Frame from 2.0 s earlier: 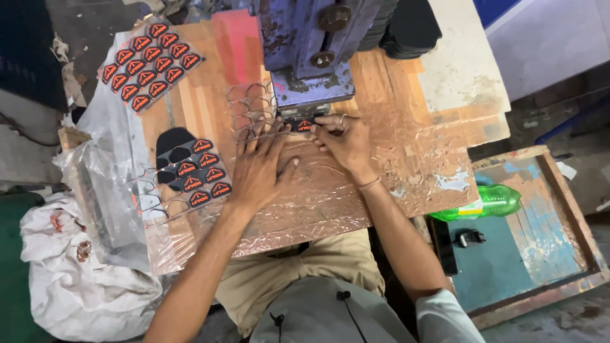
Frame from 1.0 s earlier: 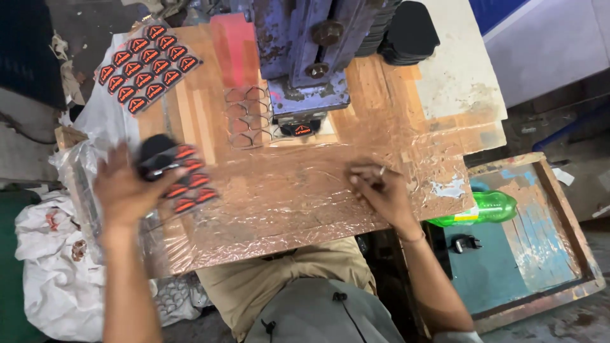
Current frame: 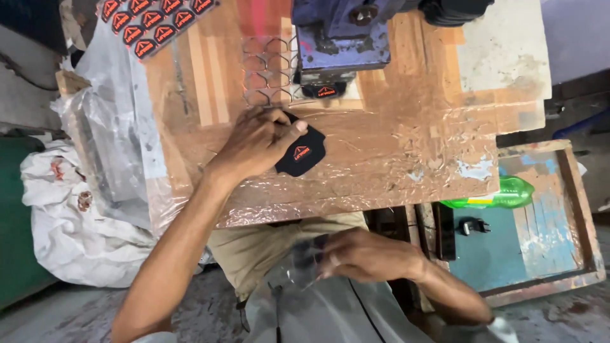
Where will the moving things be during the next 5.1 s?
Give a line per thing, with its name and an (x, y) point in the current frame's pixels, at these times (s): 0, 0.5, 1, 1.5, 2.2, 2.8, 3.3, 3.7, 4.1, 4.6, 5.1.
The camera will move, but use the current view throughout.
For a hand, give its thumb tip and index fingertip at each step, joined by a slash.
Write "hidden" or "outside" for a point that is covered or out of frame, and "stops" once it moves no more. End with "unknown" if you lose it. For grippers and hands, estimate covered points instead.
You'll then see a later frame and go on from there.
clear sheet with a few orange logo patches: (281, 71) (281, 71) (274, 72) (252, 138) (172, 148) stops
clear sheet half filled with orange logo patches: (303, 262) (394, 153) (429, 142) (442, 148) (442, 148) (442, 148) (442, 148) (471, 163) (311, 140) (309, 75) (307, 78)
black fabric piece: (297, 146) (128, 146) hidden hidden hidden hidden hidden hidden hidden hidden hidden
black fabric piece: (322, 89) (322, 89) (320, 88) (291, 131) (196, 129) stops
black fabric piece: hidden hidden hidden outside (322, 108) (324, 89) (323, 96) stops
left hand: (302, 130)/(288, 142) (171, 151)/(164, 134) (302, 118)/(312, 96) (274, 161)/(286, 145) (289, 150)/(275, 112) (312, 130)/(305, 90) (317, 140)/(307, 97) (315, 141)/(306, 99) (301, 140)/(306, 101) (309, 134)/(306, 100) (311, 134)/(306, 98)
right hand: (334, 261)/(328, 264) (431, 131)/(434, 119) (464, 126)/(474, 114) (451, 33)/(456, 11) (327, 174)/(337, 129) (334, 127)/(340, 97) (337, 125)/(338, 104) (493, 169)/(501, 168) (353, 155)/(348, 138) (352, 89)/(358, 72) (351, 92)/(357, 86)

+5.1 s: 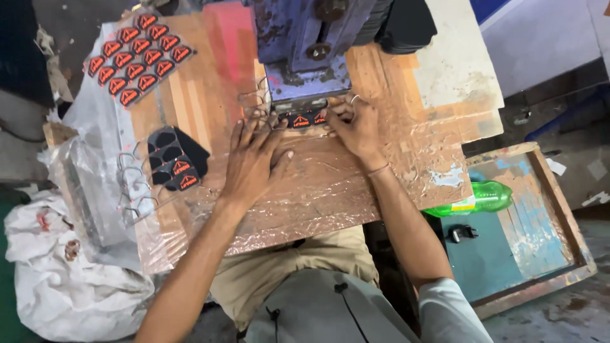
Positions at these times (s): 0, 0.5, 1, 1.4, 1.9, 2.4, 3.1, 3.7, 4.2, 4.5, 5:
clear sheet with a few orange logo patches: (155, 176) (155, 176) (188, 199) (244, 209) (317, 170) (374, 139) (406, 147) (406, 147) (406, 147) (406, 147) (438, 165)
clear sheet half filled with orange logo patches: (281, 103) (279, 103) (276, 109) (276, 109) (276, 109) (276, 109) (286, 127) (170, 156) (166, 163) stops
black fabric piece: (177, 157) (177, 157) (205, 181) (255, 178) (260, 173) (111, 181) hidden hidden hidden hidden hidden
black fabric piece: (300, 119) (299, 119) (293, 119) (293, 119) (293, 119) (293, 119) (291, 126) (167, 146) (167, 153) stops
black fabric piece: hidden hidden hidden hidden hidden hidden (408, 21) (309, 163) (295, 115) stops
left hand: (291, 153)/(283, 121) (290, 155)/(281, 121) (203, 176)/(189, 154) (254, 170)/(255, 166) (281, 176)/(274, 163) (153, 169)/(126, 149) (274, 153)/(290, 135) (225, 187)/(201, 154) (291, 149)/(277, 112) (293, 154)/(279, 118) (306, 151)/(304, 118)
right hand: (325, 112)/(330, 106) (323, 112)/(330, 110) (339, 179)/(336, 164) (271, 179)/(266, 167) (352, 221)/(345, 216) (413, 137)/(412, 121) (418, 58)/(430, 25) (328, 212)/(325, 179) (309, 143)/(311, 112) (309, 146)/(312, 114) (470, 172)/(470, 178)

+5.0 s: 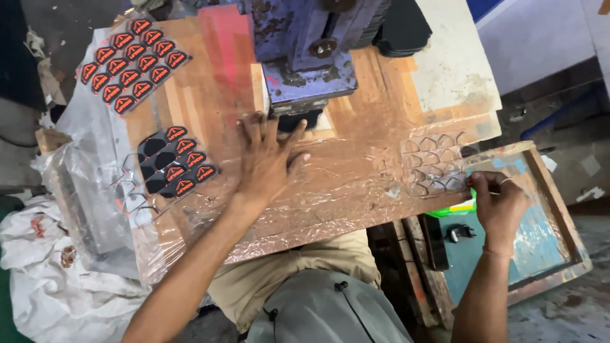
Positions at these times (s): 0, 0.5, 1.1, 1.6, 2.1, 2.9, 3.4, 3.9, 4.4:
clear sheet with a few orange logo patches: (437, 166) (297, 183) (260, 90) (254, 93) (252, 90) (248, 89) (251, 86) (251, 88) (249, 95)
black fabric piece: (166, 165) (166, 165) (166, 165) (166, 165) (166, 165) (166, 165) (166, 165) (166, 165) (170, 146)
left hand: (306, 155)/(303, 121) (306, 157)/(296, 124) (302, 159)/(286, 121) (300, 157)/(278, 116) (293, 153)/(275, 116) (292, 148)/(274, 115) (293, 148)/(277, 112) (295, 149)/(278, 114) (229, 149)/(214, 125)
right hand: (469, 173)/(468, 179) (318, 193)/(306, 173) (313, 107)/(315, 104) (313, 142)/(315, 114) (315, 144)/(315, 111) (313, 144)/(312, 111) (314, 142)/(310, 111) (315, 143)/(311, 110) (339, 176)/(337, 151)

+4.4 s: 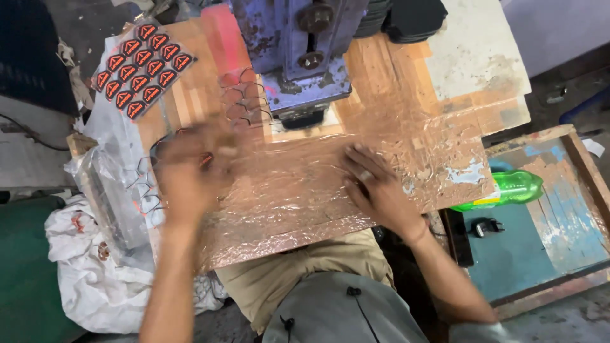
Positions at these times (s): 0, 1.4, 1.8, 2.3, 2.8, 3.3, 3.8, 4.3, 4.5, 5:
clear sheet with a few orange logo patches: (255, 96) (255, 96) (255, 96) (255, 97) (183, 185) (165, 176) stops
clear sheet half filled with orange logo patches: (177, 170) (364, 194) (379, 145) (415, 149) (415, 149) (415, 149) (415, 149) (406, 184) (278, 145) (284, 92)
black fabric piece: (176, 152) (260, 177) (138, 157) hidden hidden hidden hidden hidden hidden hidden
black fabric piece: (303, 118) (303, 118) (303, 118) (304, 120) (215, 176) (191, 169) stops
black fabric piece: hidden hidden hidden hidden (416, 20) (305, 118) stops
left hand: (233, 155)/(218, 132) (276, 182)/(284, 164) (156, 166)/(126, 147) (281, 130)/(283, 114) (229, 213)/(204, 180) (301, 153)/(283, 114) (304, 160)/(292, 123) (302, 161)/(292, 127) (298, 161)/(294, 126) (300, 156)/(285, 120)
right hand: (344, 181)/(342, 155) (388, 190)/(389, 189) (417, 147)/(419, 140) (446, 119)/(472, 93) (444, 48)/(443, 40) (313, 163)/(321, 118) (329, 151)/(333, 124) (449, 182)/(444, 176) (338, 163)/(328, 147) (339, 97)/(335, 96)

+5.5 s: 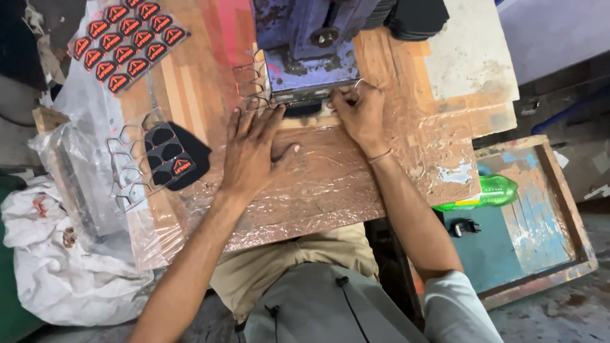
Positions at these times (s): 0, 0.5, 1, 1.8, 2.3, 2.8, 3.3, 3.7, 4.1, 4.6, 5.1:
clear sheet with a few orange logo patches: (147, 160) (147, 160) (174, 183) (189, 239) (198, 271) (198, 271) hidden hidden hidden hidden hidden
clear sheet half filled with orange logo patches: (276, 76) (277, 83) (287, 78) (287, 78) (287, 78) (287, 78) (287, 78) (273, 82) (280, 134) (164, 165) (164, 165)
full sheet of orange logo patches: (128, 41) (128, 41) (128, 41) (128, 41) (128, 41) (125, 49) (374, 169) (405, 134) stops
black fabric piece: (177, 155) (177, 155) (200, 166) (246, 188) (134, 155) hidden hidden hidden hidden hidden hidden
black fabric piece: (302, 109) (302, 110) (308, 101) (308, 101) (308, 101) (308, 101) (308, 101) (298, 108) (297, 136) (178, 169) (178, 169)
black fabric piece: hidden hidden hidden hidden hidden hidden hidden hidden outside (296, 106) (300, 103)
left hand: (297, 145)/(279, 103) (298, 147)/(280, 105) (182, 148)/(160, 127) (259, 169)/(255, 161) (158, 157)/(144, 137) (166, 74)/(153, 64) (306, 180)/(298, 152) (277, 115)/(272, 96) (261, 164)/(271, 138) (265, 152)/(244, 105) (296, 144)/(284, 106)
right hand: (335, 90)/(335, 92) (336, 92)/(335, 91) (352, 163)/(351, 149) (241, 319)/(233, 313) (365, 170)/(366, 163) (366, 164)/(367, 159) (415, 155)/(413, 141) (426, 55)/(442, 16) (456, 24)/(457, 21) (309, 160)/(312, 115) (314, 136)/(317, 107)

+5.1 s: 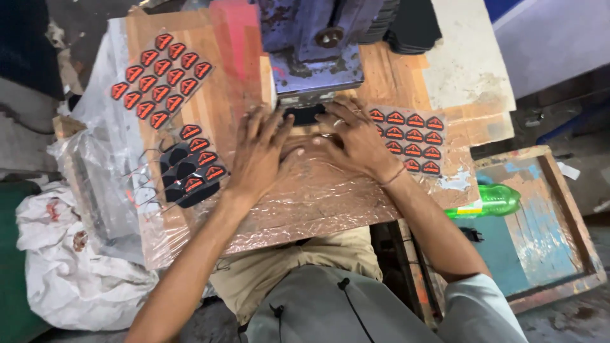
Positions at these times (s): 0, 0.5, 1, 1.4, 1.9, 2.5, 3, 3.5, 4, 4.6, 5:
clear sheet half filled with orange logo patches: (176, 171) (176, 171) (176, 171) (176, 171) (176, 171) (189, 208) (268, 189) (388, 164) (379, 153) (403, 155) (403, 155)
full sheet of orange logo patches: (405, 142) (459, 173) (335, 127) (335, 124) (339, 126) (334, 124) (334, 124) (334, 124) (334, 124) (331, 124) (212, 193)
black fabric piece: (191, 175) (191, 175) (191, 175) (191, 175) (191, 175) (201, 221) (277, 181) (258, 170) hidden hidden hidden
black fabric piece: (304, 114) (302, 116) (298, 115) (295, 115) (301, 118) (295, 117) (295, 117) (295, 117) (295, 117) (278, 101) (156, 168)
black fabric piece: hidden hidden hidden hidden hidden hidden hidden hidden hidden (413, 24) (376, 96)
left hand: (300, 153)/(289, 117) (298, 156)/(287, 121) (288, 144)/(285, 119) (300, 158)/(291, 122) (301, 160)/(293, 122) (181, 205)/(175, 196) (267, 145)/(281, 156) (291, 188)/(291, 166) (171, 138)/(136, 109) (300, 115)/(275, 68) (171, 184)/(155, 180)
right hand: (318, 145)/(320, 117) (490, 182)/(499, 175) (365, 123)/(366, 107) (366, 120)/(369, 102) (367, 120)/(368, 102) (325, 213)/(326, 186) (303, 174)/(301, 167) (414, 172)/(411, 166) (412, 154)/(413, 145) (418, 58)/(429, 28) (394, 140)/(392, 125)

